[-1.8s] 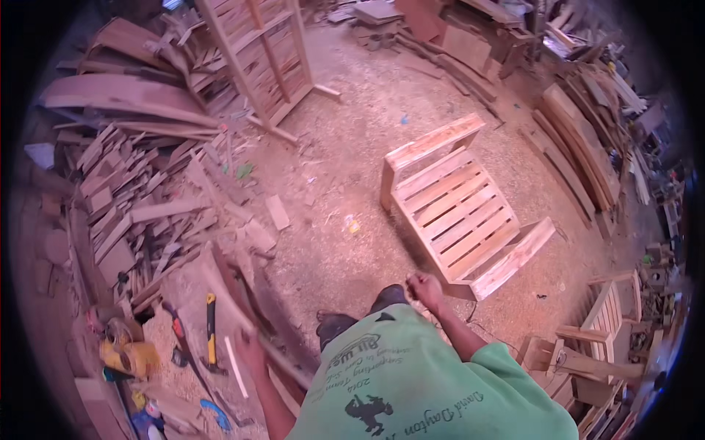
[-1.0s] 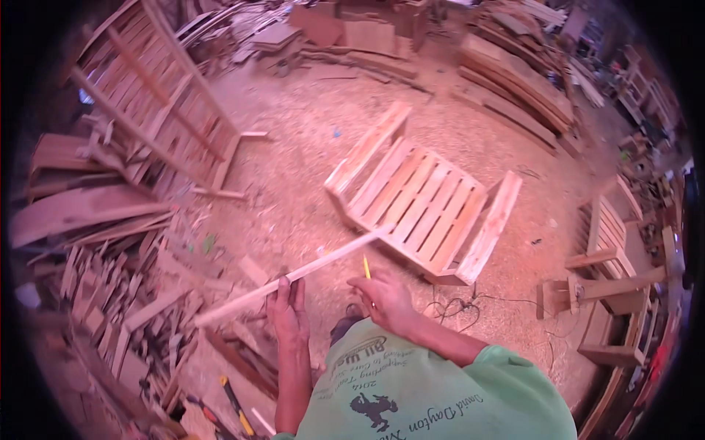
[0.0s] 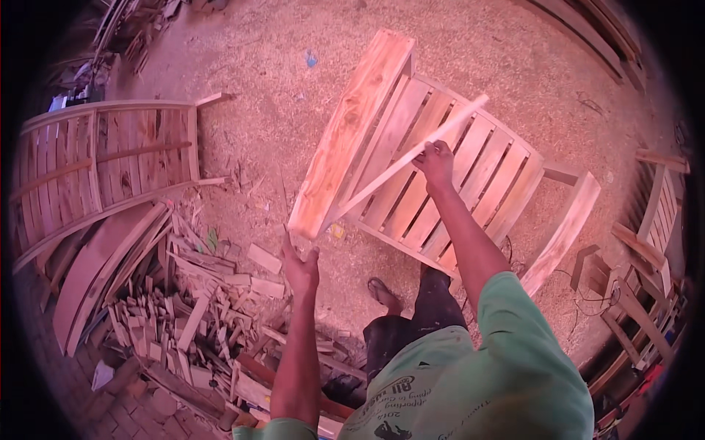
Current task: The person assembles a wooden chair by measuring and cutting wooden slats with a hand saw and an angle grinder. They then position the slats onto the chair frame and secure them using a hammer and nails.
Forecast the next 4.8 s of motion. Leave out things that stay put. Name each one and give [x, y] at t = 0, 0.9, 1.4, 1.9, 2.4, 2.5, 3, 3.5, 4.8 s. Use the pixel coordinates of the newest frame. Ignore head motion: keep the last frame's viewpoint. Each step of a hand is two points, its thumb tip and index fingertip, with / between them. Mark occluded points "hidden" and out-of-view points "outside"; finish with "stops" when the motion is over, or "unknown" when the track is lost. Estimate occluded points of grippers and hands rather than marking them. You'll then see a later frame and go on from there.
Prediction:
long thin wooden slat: [405, 161] [377, 148] [383, 144] [383, 145] [386, 141] [384, 139] [364, 146] [362, 145] [391, 283]
left hand: [316, 250]/[286, 233] [322, 225]/[296, 198] [322, 225]/[296, 198] [324, 226]/[297, 198] [324, 225]/[298, 198] [324, 225]/[298, 198] [322, 226]/[292, 197] [322, 227]/[292, 200] [365, 331]/[358, 318]
right hand: [427, 142]/[424, 143] [383, 120]/[376, 126] [407, 76]/[404, 72] [409, 74]/[403, 72] [411, 68]/[405, 69] [412, 68]/[406, 69] [404, 65]/[397, 66] [412, 61]/[398, 62] [403, 220]/[394, 222]

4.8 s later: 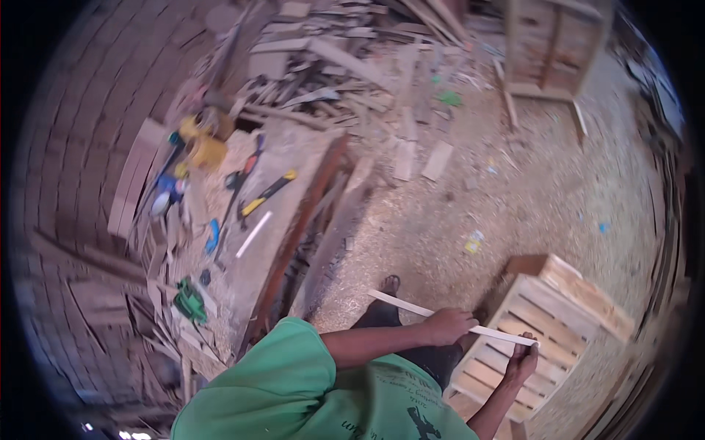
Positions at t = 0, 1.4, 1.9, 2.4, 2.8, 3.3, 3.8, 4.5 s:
long thin wooden slat: [452, 320] [261, 269] stops
teal angle grinder: hidden [238, 416] [238, 416] [248, 417] [227, 403] [226, 292] [315, 273] [308, 268]
left hand: [463, 334]/[474, 325] [262, 327]/[257, 328] [256, 419]/[258, 432] [251, 413]/[257, 413] [243, 407]/[252, 410] [253, 318]/[254, 309] [329, 269]/[343, 283] [338, 292]/[355, 302]
right hand: [536, 344]/[533, 336] [113, 280]/[109, 256] [133, 336]/[130, 334] [152, 341]/[155, 342] [169, 341]/[174, 338] [245, 302]/[256, 298] [330, 287]/[348, 280] [333, 258]/[340, 271]

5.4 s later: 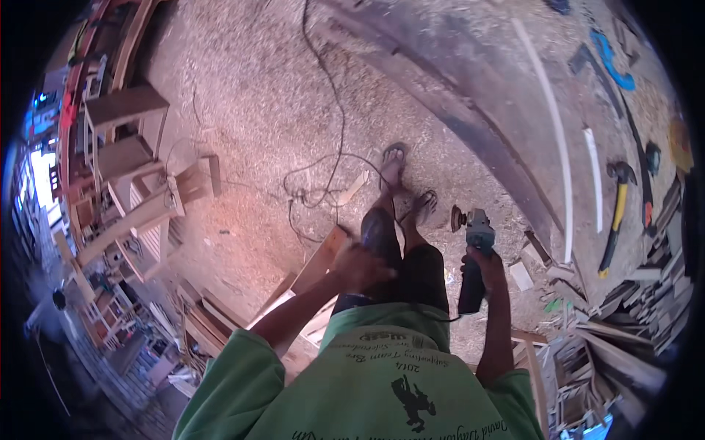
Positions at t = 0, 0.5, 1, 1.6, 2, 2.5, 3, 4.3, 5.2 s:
long thin wooden slat: [560, 137] [560, 137] [560, 137] [560, 137] [560, 137] [560, 137] [560, 137] [560, 137] [541, 160]
teal angle grinder: [476, 255] [435, 261] [426, 263] [429, 259] [429, 246] [443, 240] [444, 238] [513, 305] [538, 304]
left hand: [386, 270]/[381, 269] [308, 241]/[304, 246] [314, 232]/[309, 236] [290, 217]/[291, 221] [280, 199]/[277, 201] [283, 194]/[279, 198] [284, 196]/[282, 199] [507, 289]/[488, 281] [588, 198]/[605, 174]
right hand: [469, 250]/[469, 249] [431, 263]/[436, 263] [421, 260]/[424, 263] [413, 251]/[419, 257] [416, 250]/[420, 256] [430, 245]/[434, 254] [427, 237]/[432, 242] [493, 290]/[491, 284] [524, 293]/[519, 281]

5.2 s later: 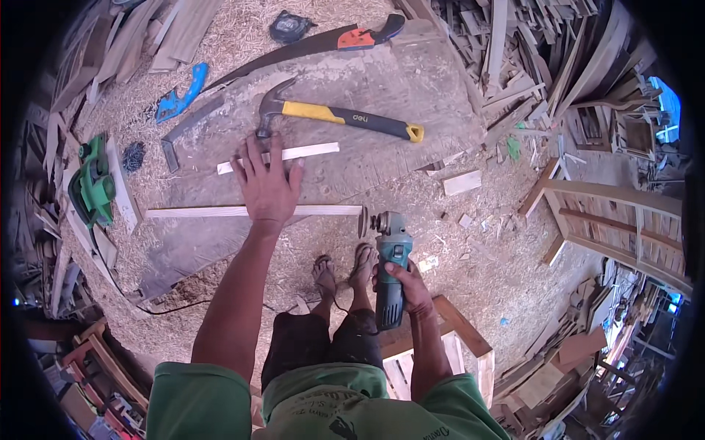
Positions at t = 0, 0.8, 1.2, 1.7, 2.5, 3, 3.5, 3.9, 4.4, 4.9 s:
long thin wooden slat: [256, 211] [255, 213] [255, 213] [256, 213] [244, 203] [244, 203] [244, 203] [263, 214] [338, 251] [426, 356]
teal angle grinder: [391, 267] [391, 265] [393, 265] [393, 263] [383, 267] [140, 275] [104, 263] [97, 271] [101, 267] hidden
right hand: [389, 265]/[382, 259] [387, 264]/[383, 258] [387, 264]/[383, 258] [387, 261]/[382, 255] [381, 263]/[369, 243] [189, 276]/[187, 260] [279, 227]/[282, 233] [312, 210]/[319, 222] [389, 255]/[382, 256] [436, 386]/[434, 378]

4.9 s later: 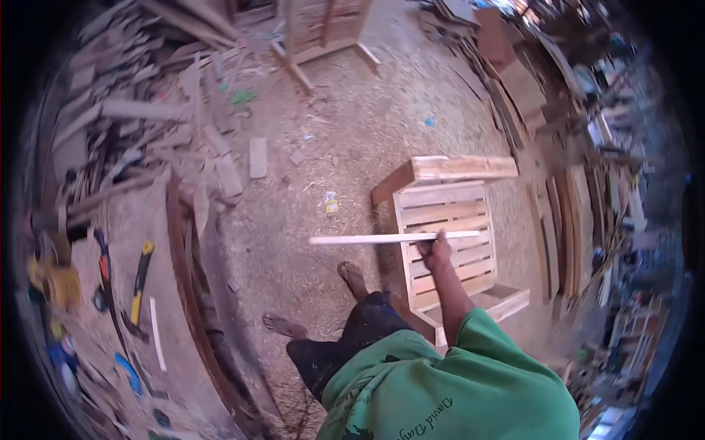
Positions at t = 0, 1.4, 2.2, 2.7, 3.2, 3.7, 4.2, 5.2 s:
long thin wooden slat: [394, 238] [460, 184] [466, 181] [448, 182] [449, 185] [447, 185] [446, 184] [475, 189]
left hand: [193, 415]/[186, 418] [420, 188]/[437, 156] [417, 181]/[438, 156] [417, 178]/[436, 154] [417, 181]/[436, 156] [418, 181]/[436, 156] [419, 180]/[436, 156] [425, 184]/[436, 154]
right hand: [441, 231]/[429, 232] [475, 178]/[470, 180] [498, 179]/[491, 173] [498, 197]/[489, 191] [501, 199]/[493, 200] [500, 203]/[489, 203] [495, 191]/[484, 189] [500, 193]/[495, 189]

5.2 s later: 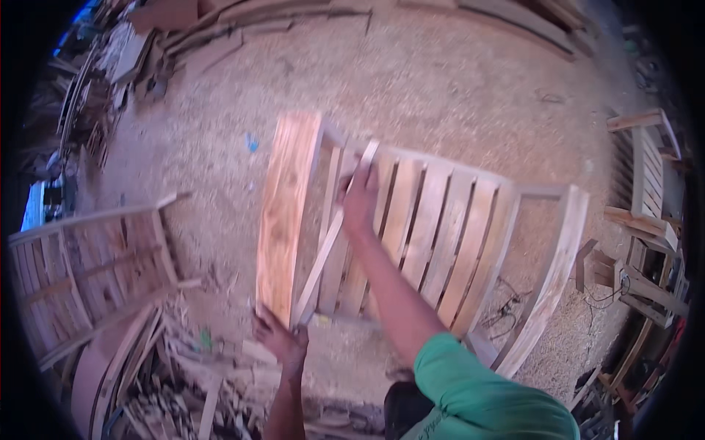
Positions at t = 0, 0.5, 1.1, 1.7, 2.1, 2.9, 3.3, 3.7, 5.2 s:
long thin wooden slat: [335, 229] [321, 242] [317, 240] [306, 226] [309, 224] [308, 231] [304, 240] [303, 242] hidden
left hand: [302, 323]/[258, 307] [279, 322]/[254, 304] [281, 321]/[256, 304] [280, 324]/[253, 308] [282, 324]/[255, 307] [305, 337]/[256, 303] [303, 334]/[259, 322] [297, 336]/[259, 326] [300, 336]/[265, 323]
right hand: [362, 164]/[352, 160] [345, 150]/[334, 153] [340, 152]/[328, 156] [318, 157]/[304, 155] [310, 132]/[309, 134] [311, 123]/[309, 127] [304, 125]/[304, 130] [307, 121]/[304, 126] [324, 244]/[336, 246]

